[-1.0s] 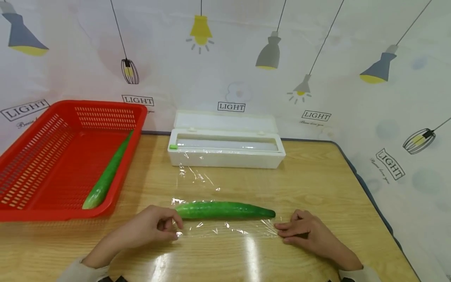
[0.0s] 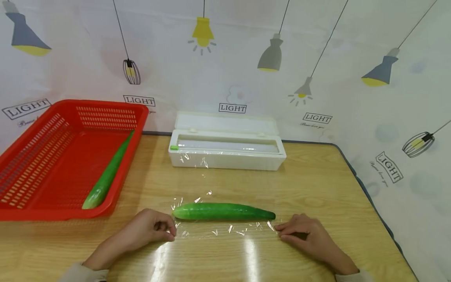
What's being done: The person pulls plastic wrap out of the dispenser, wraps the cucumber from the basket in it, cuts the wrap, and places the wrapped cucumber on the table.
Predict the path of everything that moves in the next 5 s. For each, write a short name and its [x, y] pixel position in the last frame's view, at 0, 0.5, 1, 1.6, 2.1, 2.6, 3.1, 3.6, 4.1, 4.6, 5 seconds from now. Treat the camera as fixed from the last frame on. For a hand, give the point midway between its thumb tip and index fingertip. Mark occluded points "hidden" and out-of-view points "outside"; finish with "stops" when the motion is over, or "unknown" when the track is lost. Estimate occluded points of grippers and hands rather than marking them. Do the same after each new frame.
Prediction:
clear plastic wrap sheet: [225, 197] [225, 197] [225, 196] [226, 192] [226, 190] stops
left hand: [178, 233] [177, 231] [176, 225] [174, 216] [175, 214] [176, 210] [177, 206] [178, 203] [179, 200] [184, 202] [183, 201]
right hand: [279, 232] [280, 229] [280, 227] [280, 219] [278, 213] [278, 213] [278, 213] [277, 211] [274, 209] stops

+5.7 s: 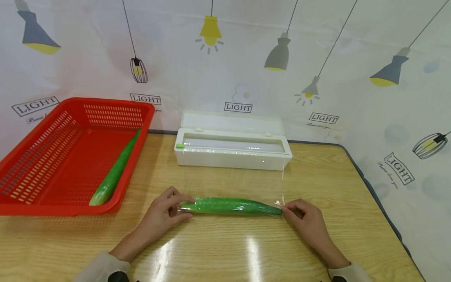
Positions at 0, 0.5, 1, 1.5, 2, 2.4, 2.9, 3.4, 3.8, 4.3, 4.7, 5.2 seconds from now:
green cucumber: [230, 205] [231, 204] [231, 205] [231, 205] [231, 205] [231, 204] [231, 201] [232, 199] [232, 196] [232, 195] [235, 200] [234, 201]
left hand: [196, 206] [194, 203] [194, 204] [195, 203] [196, 202] [196, 202] [197, 200] [197, 196] [197, 193] [197, 191] [198, 196] [199, 197]
right hand: [280, 206] [282, 204] [283, 202] [278, 208] [270, 213] [270, 207] [270, 201] [271, 200] [270, 196] [274, 195] [279, 204] [275, 207]

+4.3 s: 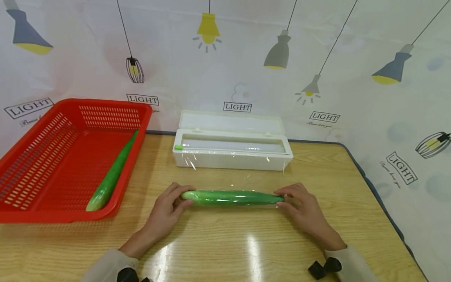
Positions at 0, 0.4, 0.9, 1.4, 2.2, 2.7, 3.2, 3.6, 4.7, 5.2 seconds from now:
green cucumber: [232, 197] [235, 202] [234, 203] [233, 200] [232, 197] [232, 195] [232, 192] [232, 188] [232, 184] [232, 180]
clear plastic wrap sheet: [232, 181] [233, 182] [233, 184] [232, 182] [232, 180] [232, 178] [232, 177] [232, 175] [232, 174] [232, 172]
left hand: [196, 193] [198, 199] [198, 199] [198, 198] [196, 193] [195, 190] [197, 188] [197, 183] [199, 178] [199, 176]
right hand: [275, 196] [281, 205] [276, 208] [275, 201] [273, 195] [273, 191] [273, 186] [275, 181] [271, 181] [271, 177]

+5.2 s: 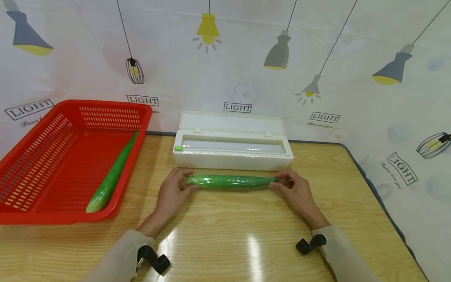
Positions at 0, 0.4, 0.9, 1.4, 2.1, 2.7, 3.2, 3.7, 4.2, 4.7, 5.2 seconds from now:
left hand: [199, 177] [195, 174] [194, 172] [193, 168] [188, 147] [187, 147] [186, 147] stops
right hand: [271, 178] [271, 176] [270, 173] [270, 173] [270, 173] [274, 175] [241, 156] [191, 147] [180, 147] [181, 147] [184, 148]

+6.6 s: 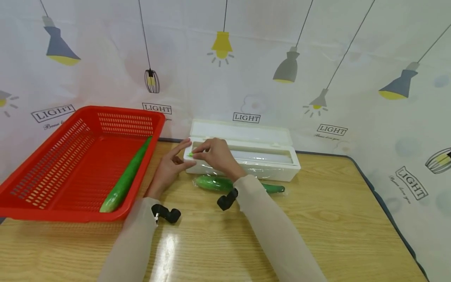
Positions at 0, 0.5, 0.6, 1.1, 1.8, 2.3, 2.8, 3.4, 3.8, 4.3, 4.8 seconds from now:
small green slide cutter: [191, 154] [193, 155] [193, 155] [193, 154] [195, 155] [197, 155] [203, 156] [207, 156] [210, 156] [214, 157] [222, 158]
right hand: [195, 154] [197, 154] [197, 154] [197, 154] [199, 155] [201, 155] [206, 155] [210, 155] [212, 156] [216, 156] [225, 157]

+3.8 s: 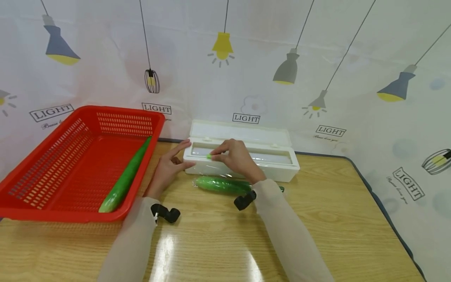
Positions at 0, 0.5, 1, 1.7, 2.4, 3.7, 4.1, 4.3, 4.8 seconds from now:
small green slide cutter: [209, 157] [214, 157] [222, 158] [230, 159] [237, 159] [244, 159] [252, 160] [259, 160] [261, 161]
right hand: [212, 156] [216, 156] [225, 157] [232, 157] [239, 158] [246, 159] [253, 159] [260, 160] [262, 160]

